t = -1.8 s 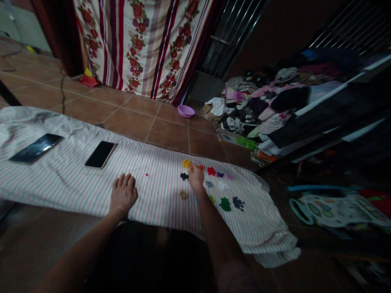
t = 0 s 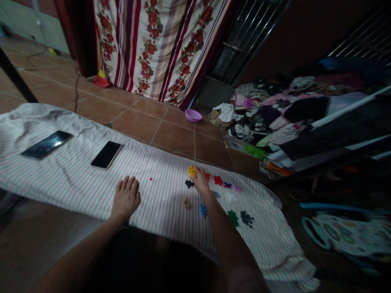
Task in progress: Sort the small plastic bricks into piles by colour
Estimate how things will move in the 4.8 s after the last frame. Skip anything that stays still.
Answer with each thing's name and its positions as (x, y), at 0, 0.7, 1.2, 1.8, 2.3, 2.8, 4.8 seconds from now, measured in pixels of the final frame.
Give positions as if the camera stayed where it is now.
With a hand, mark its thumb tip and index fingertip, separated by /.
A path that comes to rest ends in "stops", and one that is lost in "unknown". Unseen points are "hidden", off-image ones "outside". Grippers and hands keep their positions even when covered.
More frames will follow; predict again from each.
small red plastic brick: (151, 179) (151, 179) (151, 179) (151, 179) (157, 178) (198, 178) hidden
right hand: (192, 176)/(191, 167) (190, 173)/(190, 165) (189, 170)/(189, 165) (150, 179)/(147, 178) (155, 180)/(154, 180) (196, 180)/(192, 176) (232, 187)/(227, 182)

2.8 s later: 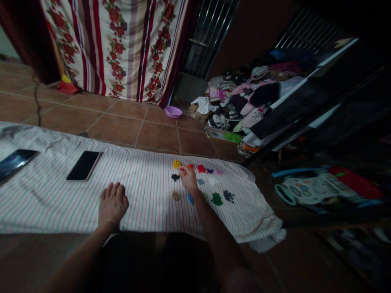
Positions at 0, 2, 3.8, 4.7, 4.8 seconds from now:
right hand: (181, 172)/(177, 170) (214, 172)/(210, 169) (203, 174)/(201, 167) stops

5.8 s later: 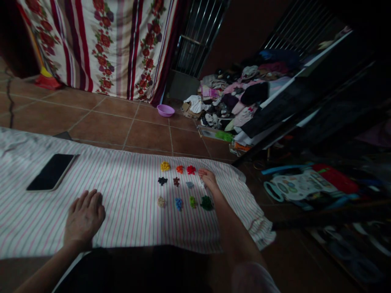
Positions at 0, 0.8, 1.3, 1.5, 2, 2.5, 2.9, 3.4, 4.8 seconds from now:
left hand: (100, 206)/(100, 195) (100, 205)/(99, 195) (100, 205)/(100, 196) (100, 206)/(100, 196) (99, 206)/(102, 196) (99, 205)/(100, 196) (100, 206)/(101, 196) (100, 206)/(101, 196) outside/(33, 268)
right hand: (200, 176)/(197, 170) (204, 175)/(203, 168) (204, 175)/(202, 169) (205, 176)/(204, 169) (207, 177)/(205, 168) (204, 175)/(202, 169) (204, 176)/(201, 168) (211, 173)/(210, 166) outside/(168, 279)

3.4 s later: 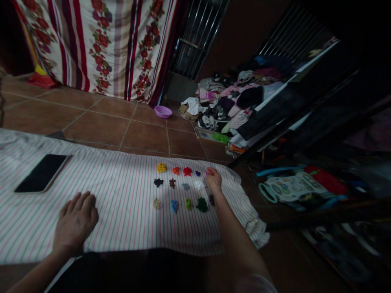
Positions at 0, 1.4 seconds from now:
left hand: (93, 208)/(94, 198) outside/(18, 275)
right hand: (207, 175)/(206, 168) outside/(162, 284)

